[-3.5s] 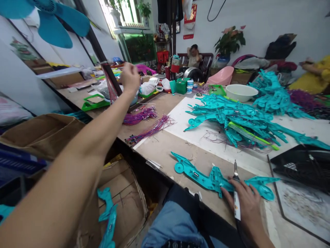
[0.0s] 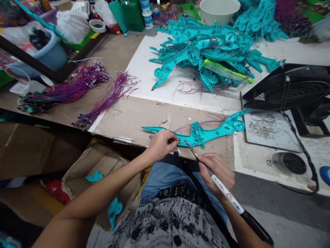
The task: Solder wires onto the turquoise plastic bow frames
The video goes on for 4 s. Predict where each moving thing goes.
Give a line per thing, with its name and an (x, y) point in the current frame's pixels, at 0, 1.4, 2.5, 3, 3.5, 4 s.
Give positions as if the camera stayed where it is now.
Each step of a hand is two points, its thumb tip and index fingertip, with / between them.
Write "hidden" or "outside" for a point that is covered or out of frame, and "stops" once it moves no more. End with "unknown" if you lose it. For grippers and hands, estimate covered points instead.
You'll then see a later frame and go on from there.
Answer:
white-handled soldering iron: (219, 184) (186, 141) (210, 174) (226, 171) (246, 163) (215, 130)
red and purple wire set: (186, 127) (188, 124) (184, 124) (184, 124) (200, 122) (197, 125)
left hand: (177, 141)/(177, 143) (170, 133)/(173, 133) (170, 137)/(171, 140) (170, 137)/(170, 140) (187, 133)/(184, 126) (186, 128)/(190, 126)
right hand: (202, 165)/(197, 159) (176, 133)/(173, 127) (191, 156)/(185, 154) (205, 156)/(201, 147) (233, 145)/(233, 137) (209, 125)/(204, 120)

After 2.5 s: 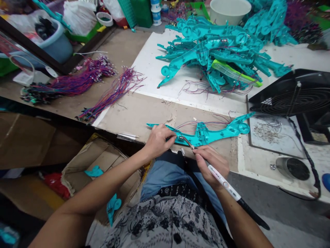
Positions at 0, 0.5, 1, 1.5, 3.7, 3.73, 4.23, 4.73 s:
white-handled soldering iron: (217, 175) (234, 173) (252, 165) (221, 132) (255, 85) (253, 86) (278, 102) outside
turquoise plastic bow frame: (201, 53) (201, 53) (201, 53) (201, 53) (201, 53) (201, 53) (201, 50) (185, 97)
red and purple wire set: (190, 124) (190, 123) (206, 123) (203, 125) hidden hidden hidden hidden
left hand: (175, 136)/(175, 139) (175, 136)/(175, 139) (193, 133)/(189, 125) (192, 127)/(196, 126) unknown
right hand: (197, 156)/(191, 153) (212, 156)/(208, 148) (240, 147)/(240, 139) (215, 127)/(210, 121) (249, 70)/(248, 69) (247, 70)/(247, 68) (269, 83)/(273, 77) (309, 102)/outside

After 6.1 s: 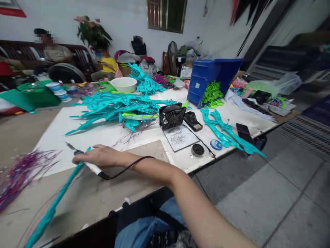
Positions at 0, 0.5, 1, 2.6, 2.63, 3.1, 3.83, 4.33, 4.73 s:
white-handled soldering iron: (90, 164) (111, 156) (143, 139) (178, 164) (178, 163) (178, 156) (177, 160) (179, 162) (184, 168)
turquoise plastic bow frame: (51, 212) hidden hidden (118, 194) (119, 193) (117, 194) (122, 192) stops
red and purple wire set: (49, 203) (73, 174) (104, 159) (139, 179) (139, 180) (140, 175) (141, 174) (140, 174) (135, 173)
right hand: (89, 161)/(74, 164) (112, 155)/(97, 156) (135, 138)/(131, 135) (165, 165)/(168, 156) (165, 164)/(168, 155) (163, 160)/(172, 154) (162, 158)/(167, 152) (168, 160)/(169, 154) (168, 165)/(171, 157)

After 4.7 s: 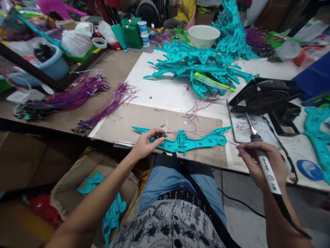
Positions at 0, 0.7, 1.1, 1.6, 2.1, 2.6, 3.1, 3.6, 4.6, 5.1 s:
white-handled soldering iron: (266, 167) (245, 174) (185, 150) (186, 148) (187, 141) (187, 165) (215, 162) (253, 145) (185, 164) (180, 165)
turquoise plastic bow frame: (181, 142) (177, 146) (177, 146) (177, 146) (177, 146) (177, 146) (177, 146) (177, 146) (174, 143) (174, 142)
red and purple wire set: (199, 136) (155, 144) (162, 142) (164, 143) (155, 152) (158, 150) (165, 146) (180, 135) (155, 177) (156, 177)
left hand: (164, 138)/(165, 133) (147, 136)/(150, 129) (161, 141)/(162, 126) (161, 143)/(163, 129) (145, 139)/(146, 129) (140, 139)/(136, 135) (137, 135)/(132, 134) (141, 133)/(136, 132) (147, 144)/(150, 141) (148, 143)/(151, 140)
right hand: (238, 150)/(246, 144) (221, 165)/(228, 157) (168, 146)/(170, 140) (169, 145)/(175, 138) (172, 134)/(176, 130) (170, 160)/(175, 154) (192, 155)/(201, 147) (230, 141)/(239, 133) (167, 152)/(163, 152) (161, 154)/(157, 153)

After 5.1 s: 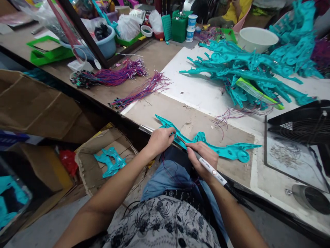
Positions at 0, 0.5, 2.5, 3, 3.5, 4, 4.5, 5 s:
white-handled soldering iron: (207, 166) (217, 171) (248, 193) (270, 162) (284, 161) (240, 163) (227, 148) (227, 146)
red and purple wire set: (173, 169) (175, 173) (211, 171) (201, 72) (218, 33) hidden hidden hidden
left hand: (173, 135)/(176, 133) (177, 143)/(176, 139) (208, 180)/(208, 152) (222, 51)/(206, 63) (228, 35)/(224, 39) (209, 63)/(210, 61) (123, 93)/(124, 94) (122, 77)/(120, 79)
right hand: (188, 149)/(184, 147) (198, 154)/(193, 151) (229, 171)/(232, 170) (257, 153)/(255, 150) (273, 146)/(269, 143) (224, 155)/(228, 147) (222, 156)/(217, 145) (218, 154)/(218, 145)

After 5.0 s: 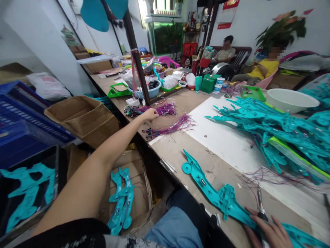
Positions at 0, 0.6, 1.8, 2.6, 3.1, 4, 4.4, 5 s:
white-handled soldering iron: (263, 224) (264, 239) outside (252, 211) (256, 242) (245, 211) (225, 215) outside
turquoise plastic bow frame: (227, 200) (227, 201) (230, 201) (230, 201) (230, 200) (227, 199) (231, 201) (244, 211)
red and purple wire set: (151, 124) (175, 89) (258, 201) (234, 188) (239, 188) (228, 186) (220, 178) (231, 192)
left hand: (160, 117)/(157, 118) (183, 62)/(182, 68) (235, 193)/(227, 189) (237, 189)/(230, 186) (230, 179)/(223, 178) (229, 188)/(224, 187) (206, 175)/(206, 176) (214, 196)/(214, 199)
right hand: (251, 232)/(249, 216) (247, 226)/(247, 215) (296, 222)/(298, 213) (237, 189)/(240, 189) (239, 219)/(243, 214) (230, 188)/(235, 187) (213, 203)/(216, 196) outside/(249, 239)

